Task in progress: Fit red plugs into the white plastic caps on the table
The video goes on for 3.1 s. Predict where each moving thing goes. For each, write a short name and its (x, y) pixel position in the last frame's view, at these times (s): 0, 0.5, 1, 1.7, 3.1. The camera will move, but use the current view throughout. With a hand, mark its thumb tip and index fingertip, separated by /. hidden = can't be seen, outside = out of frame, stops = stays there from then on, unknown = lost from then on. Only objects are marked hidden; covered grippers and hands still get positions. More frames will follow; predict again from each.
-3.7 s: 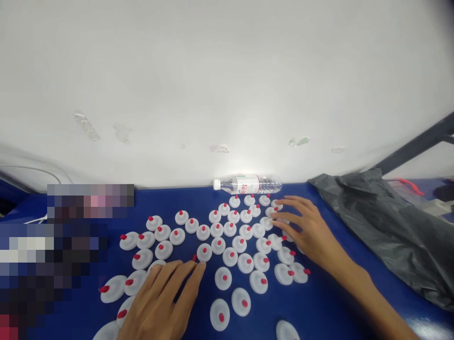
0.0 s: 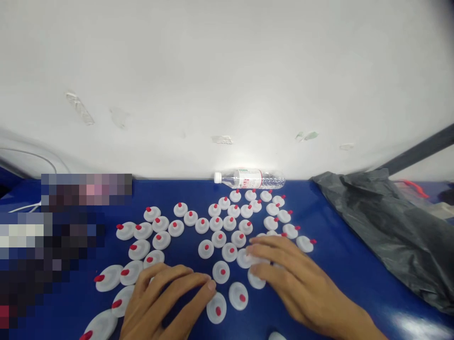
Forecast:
white plastic cap: (257, 277) (237, 294) (237, 300) (234, 304) hidden
right hand: (272, 272)/(254, 271) (254, 314)/(242, 314) (245, 323)/(242, 325) (234, 312)/(222, 309) (306, 213)/(284, 198)

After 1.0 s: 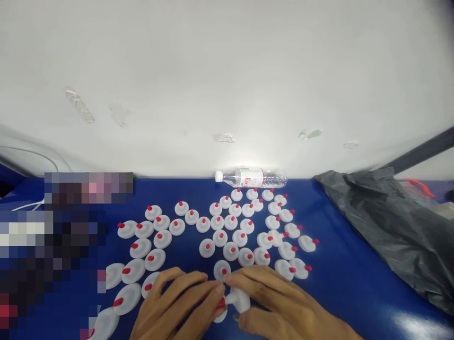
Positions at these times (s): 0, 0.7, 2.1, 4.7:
white cap with red plug: (153, 286) (153, 286) (153, 286) (189, 275)
white cap with red plug: (127, 299) (127, 299) (127, 299) (170, 289)
white cap with red plug: (104, 325) (104, 325) hidden (146, 306)
white cap with red plug: (133, 271) (133, 271) (133, 271) (166, 266)
white cap with red plug: (140, 248) (140, 248) (140, 248) (170, 243)
white cap with red plug: (155, 260) (155, 260) (155, 260) (183, 253)
white cap with red plug: (307, 244) (307, 244) (307, 244) (280, 240)
right hand: (246, 323)/(244, 325) (235, 311)/(223, 309) (309, 212)/(287, 197) (286, 207)/(265, 208)

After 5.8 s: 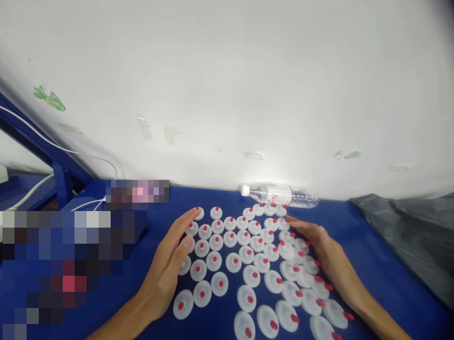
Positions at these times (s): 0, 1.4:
left hand: (189, 234)/(198, 212) (183, 263)/(201, 255)
right hand: (319, 230)/(292, 226) (363, 230)/(337, 225)

